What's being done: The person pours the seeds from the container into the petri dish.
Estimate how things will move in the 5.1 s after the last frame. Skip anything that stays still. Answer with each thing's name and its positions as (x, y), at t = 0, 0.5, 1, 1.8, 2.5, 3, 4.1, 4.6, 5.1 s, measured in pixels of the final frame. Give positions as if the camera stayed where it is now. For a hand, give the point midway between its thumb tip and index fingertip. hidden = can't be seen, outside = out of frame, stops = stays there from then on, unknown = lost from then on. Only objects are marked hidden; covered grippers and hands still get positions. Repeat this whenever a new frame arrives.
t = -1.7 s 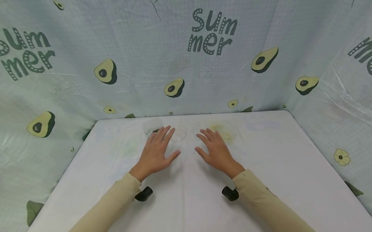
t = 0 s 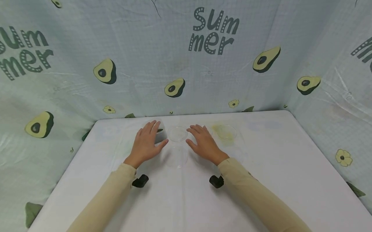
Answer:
clear plastic seed container: (156, 131) (156, 131) (156, 131) (156, 131) (156, 131) (156, 130) (159, 126) (163, 127) (166, 126)
left hand: (161, 131) (158, 130) (156, 127) (153, 126) (150, 129) (151, 129) (154, 125) (158, 124) (159, 123)
right hand: (184, 135) (184, 134) (184, 132) (178, 130) (178, 131) stops

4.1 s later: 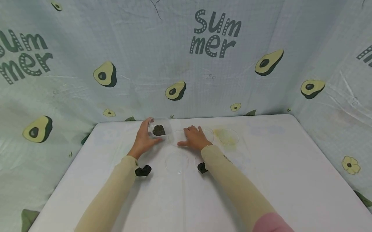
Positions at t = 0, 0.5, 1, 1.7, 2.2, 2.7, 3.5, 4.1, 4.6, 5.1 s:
clear plastic seed container: (160, 130) (164, 130) (167, 130) (170, 128) (172, 128) (174, 129) (174, 129) (172, 127) (168, 127) (160, 126)
left hand: (155, 128) (158, 127) (160, 126) (164, 125) (166, 125) (169, 126) (170, 126) (167, 123) (161, 123) (155, 123)

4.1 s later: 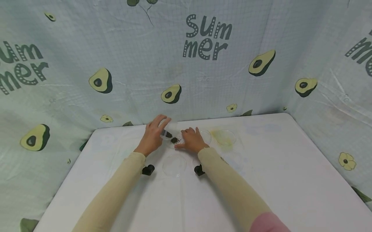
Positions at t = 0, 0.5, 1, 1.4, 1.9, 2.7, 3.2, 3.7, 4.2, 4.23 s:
clear plastic seed container: (168, 130) (164, 130) (156, 130) (149, 131) (146, 134) stops
left hand: (163, 127) (157, 127) (151, 127) (146, 129) (142, 132) (139, 136) (140, 134) (144, 132) (154, 133) (155, 133)

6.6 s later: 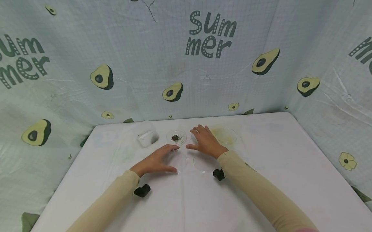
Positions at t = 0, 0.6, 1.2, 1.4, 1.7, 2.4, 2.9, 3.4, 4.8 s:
clear round petri dish lid: (175, 162) (175, 162) (175, 161) (174, 159) (173, 155) (171, 147) (171, 144) (173, 142) (176, 139)
left hand: (176, 159) (175, 162) (174, 159) (174, 158) (172, 154) (170, 146) (171, 143) (172, 140) (175, 138)

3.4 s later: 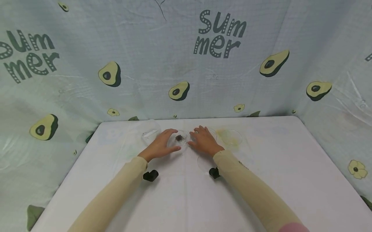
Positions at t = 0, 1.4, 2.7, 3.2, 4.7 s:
left hand: (177, 140) (180, 137) (182, 137) (182, 137) (167, 131)
right hand: (187, 138) (194, 135) (203, 135) unknown

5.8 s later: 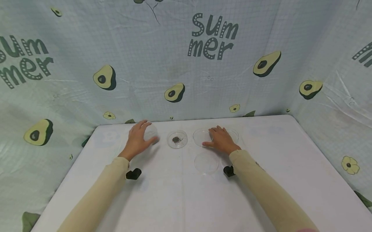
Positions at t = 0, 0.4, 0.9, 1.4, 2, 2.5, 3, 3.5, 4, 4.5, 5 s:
clear plastic seed container: (148, 134) (148, 134) (148, 134) (148, 134) (148, 134) (150, 133) (154, 130) (161, 128) (167, 126) (173, 125) (178, 124)
left hand: (151, 131) (147, 129) (141, 130) (141, 132) (142, 133) (144, 129) (149, 127) (156, 125) (162, 124) (169, 123) (174, 123)

